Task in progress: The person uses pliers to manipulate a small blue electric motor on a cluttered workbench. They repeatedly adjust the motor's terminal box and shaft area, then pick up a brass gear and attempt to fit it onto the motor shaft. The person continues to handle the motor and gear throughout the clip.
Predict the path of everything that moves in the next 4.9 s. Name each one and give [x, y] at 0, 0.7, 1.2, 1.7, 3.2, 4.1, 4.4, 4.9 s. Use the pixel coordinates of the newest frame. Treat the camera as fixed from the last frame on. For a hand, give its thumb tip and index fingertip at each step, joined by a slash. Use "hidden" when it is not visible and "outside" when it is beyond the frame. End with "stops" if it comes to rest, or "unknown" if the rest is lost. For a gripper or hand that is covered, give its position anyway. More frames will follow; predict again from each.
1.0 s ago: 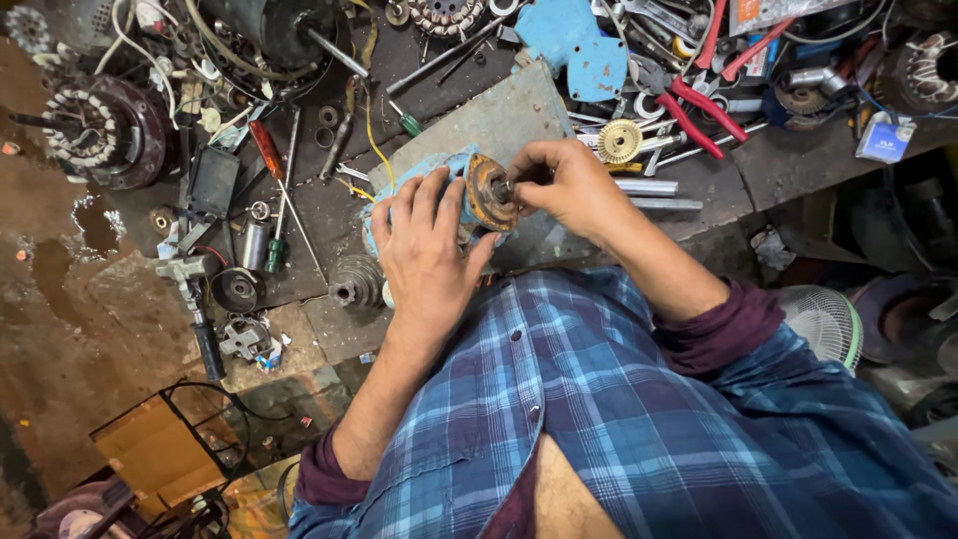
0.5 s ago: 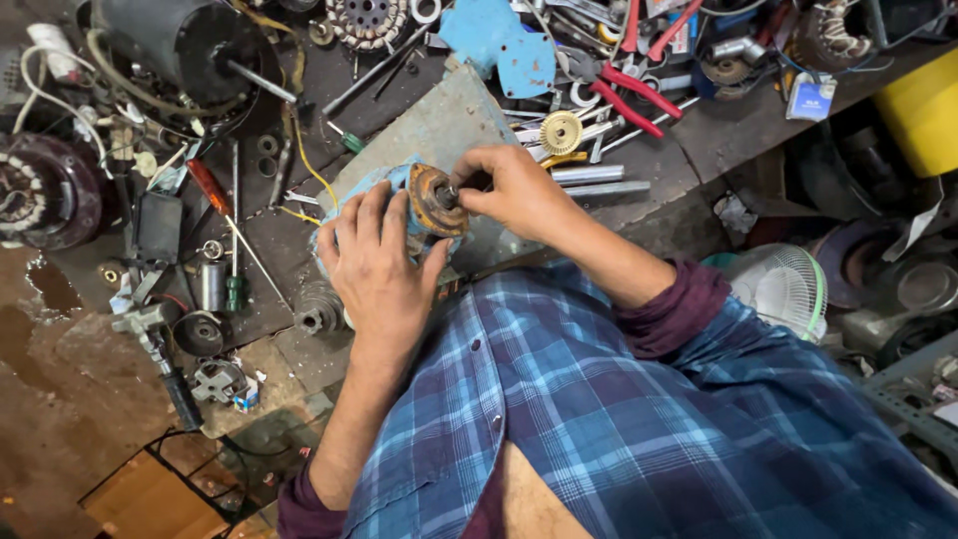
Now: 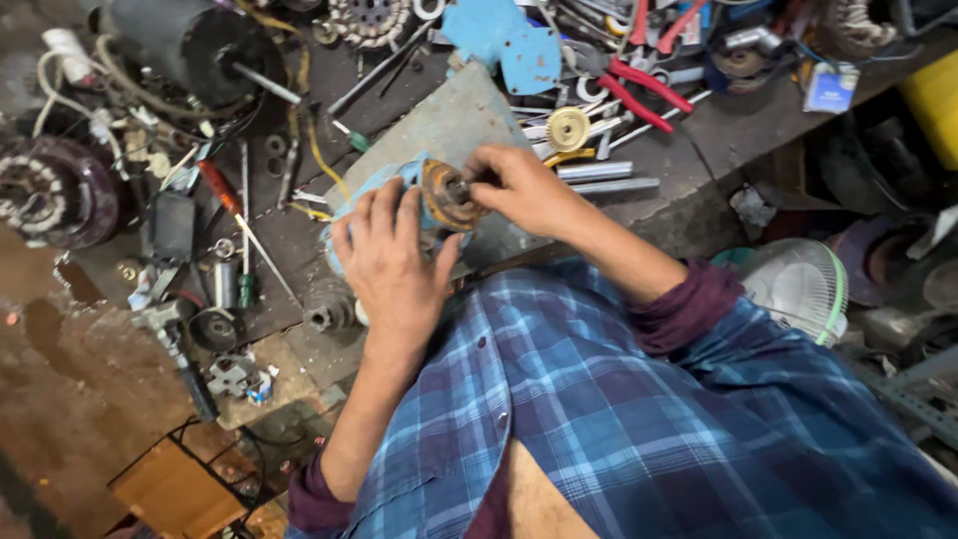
blue electric motor on metal base plate: [398, 207] [404, 204] [406, 206] [415, 225] [393, 232] stops
small metal shaft key: [465, 187] [471, 182] [473, 185] [586, 149] [494, 239] [468, 187] [470, 189] [471, 196]
left hand: [456, 242]/[411, 189] [458, 238]/[416, 187] [463, 238]/[421, 186] [483, 236]/[464, 191] [485, 235]/[485, 230] [486, 295]/[478, 288] stops
right hand: [472, 191]/[468, 181] [475, 191]/[468, 177] [478, 191]/[473, 181] [595, 148]/[596, 144] [507, 237]/[506, 235] [472, 185]/[474, 179] [473, 187]/[469, 182] [474, 195]/[468, 187]

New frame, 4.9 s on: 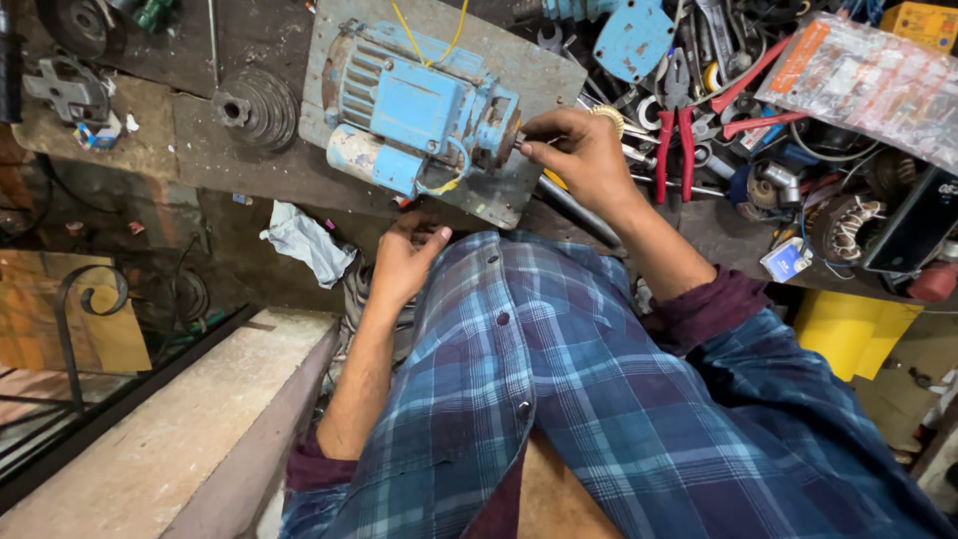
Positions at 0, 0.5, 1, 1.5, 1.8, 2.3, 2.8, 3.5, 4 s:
small metal shaft key: [519, 144] [521, 149] [513, 162] [502, 151] [495, 145] [484, 134] [491, 148] hidden hidden
left hand: [447, 231]/[437, 222] [445, 232]/[431, 223] [457, 230]/[440, 227] [472, 228]/[449, 219] [486, 219]/[465, 196] [483, 229]/[469, 207] [501, 236]/[489, 209] [497, 246]/[487, 214] [488, 163]/[514, 142]
right hand: [524, 146]/[522, 131] [528, 150]/[529, 145] [520, 167]/[523, 158] [519, 162]/[519, 146] [500, 146]/[502, 127] [489, 143]/[491, 128] [497, 161]/[501, 125] [512, 174]/[505, 154] [614, 185]/[631, 164]

